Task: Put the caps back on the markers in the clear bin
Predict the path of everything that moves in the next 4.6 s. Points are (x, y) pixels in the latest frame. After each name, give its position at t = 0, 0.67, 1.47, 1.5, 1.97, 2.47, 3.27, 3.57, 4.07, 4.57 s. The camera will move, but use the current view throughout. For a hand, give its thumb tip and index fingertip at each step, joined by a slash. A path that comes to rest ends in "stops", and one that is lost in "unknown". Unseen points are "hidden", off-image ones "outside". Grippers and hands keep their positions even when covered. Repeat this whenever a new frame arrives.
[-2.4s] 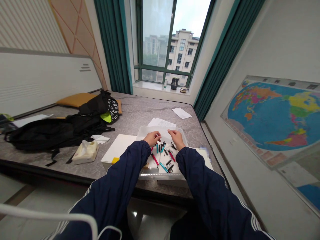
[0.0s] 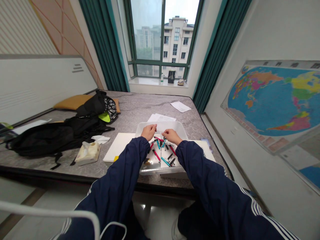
left hand: (156, 125)/(156, 132) (156, 146)/(158, 147) (155, 146)/(158, 147) (155, 146)/(158, 146) (155, 139)/(156, 140) (157, 137)/(157, 139) (158, 132)/(157, 131) (158, 133)/(157, 131) (157, 133)/(157, 130) (157, 137)/(157, 135)
right hand: (162, 134)/(164, 136) (165, 152)/(164, 152) (172, 156)/(169, 153) (172, 156)/(169, 153) (172, 158)/(168, 156) (163, 144)/(162, 143) (163, 142)/(162, 142) (163, 150)/(162, 149) (160, 151)/(159, 150) (161, 136)/(160, 137)

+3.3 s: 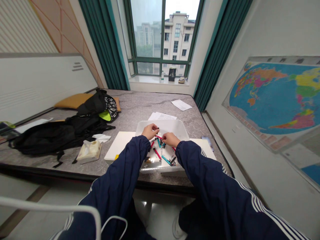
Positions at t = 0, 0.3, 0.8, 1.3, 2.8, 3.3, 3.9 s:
right hand: (163, 141)/(162, 141) (164, 148)/(163, 147) (161, 150)/(159, 148) (162, 135)/(161, 135) (161, 130)/(161, 134) stops

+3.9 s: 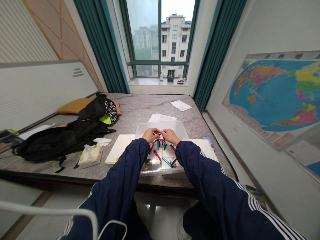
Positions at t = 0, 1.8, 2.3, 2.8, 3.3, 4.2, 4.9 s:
left hand: (160, 137)/(160, 133) (162, 134)/(159, 134) (158, 130)/(158, 134) (159, 136)/(158, 137) stops
right hand: (161, 132)/(162, 137) (165, 145)/(166, 144) (163, 142)/(163, 142) (163, 130)/(161, 130) (162, 133)/(159, 133) (162, 134)/(159, 133) (163, 133)/(160, 129)

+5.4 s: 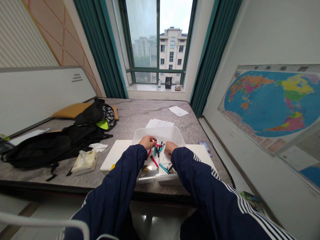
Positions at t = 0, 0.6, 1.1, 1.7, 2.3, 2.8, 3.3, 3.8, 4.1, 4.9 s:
left hand: (157, 143)/(157, 142) (155, 142)/(155, 141) (156, 142)/(155, 142) (157, 143)/(157, 142) (157, 143)/(157, 142) (156, 143)/(156, 142) (156, 143)/(155, 142) (154, 141)/(154, 141) (154, 141)/(154, 141) (153, 133)/(154, 138)
right hand: (165, 152)/(166, 148) (162, 141)/(162, 141) (159, 136)/(158, 133) (157, 134)/(158, 137) (157, 134)/(157, 138) (156, 137)/(157, 137) (158, 141)/(158, 142) (165, 150)/(165, 149) (162, 149)/(164, 147) (160, 152)/(161, 151)

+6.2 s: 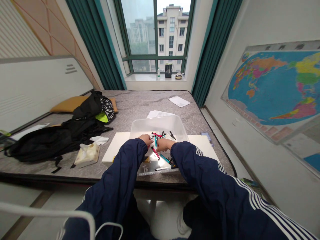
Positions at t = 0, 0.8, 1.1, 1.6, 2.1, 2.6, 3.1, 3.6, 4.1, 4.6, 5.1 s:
left hand: (153, 143)/(151, 144) (155, 137)/(151, 141) (154, 138)/(151, 142) (154, 135)/(152, 138) (152, 120)/(153, 123) (137, 133)/(138, 130) (132, 140)/(135, 137) (142, 100)/(144, 98) (157, 119)/(160, 119) stops
right hand: (157, 152)/(160, 152) (156, 155)/(159, 154) (156, 160)/(155, 158) (155, 159)/(152, 158) (155, 137)/(156, 138) (162, 140)/(164, 140) (161, 144)/(163, 141) (159, 145)/(161, 141) (157, 147)/(160, 146) (159, 165)/(156, 164) (157, 165)/(156, 166)

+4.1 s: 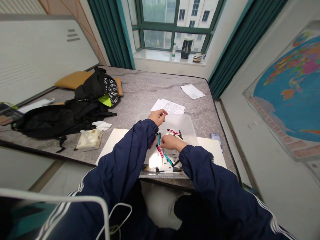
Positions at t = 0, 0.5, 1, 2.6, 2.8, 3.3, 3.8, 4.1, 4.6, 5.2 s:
left hand: (165, 115)/(168, 115) (167, 116)/(169, 115) (165, 113)/(168, 113) (167, 140)/(165, 138) (170, 129)/(168, 129) (168, 107)/(166, 108) (171, 110)/(170, 111) (172, 110)/(170, 111) (173, 113)/(173, 112) (174, 111)/(173, 112)
right hand: (160, 147)/(163, 146) (160, 168)/(157, 165) (158, 168)/(156, 168) (159, 169)/(156, 170) (160, 152)/(156, 154) (174, 115)/(175, 114) (174, 115)/(176, 113) (174, 114)/(176, 113) (177, 111)/(175, 118) (178, 110)/(176, 119)

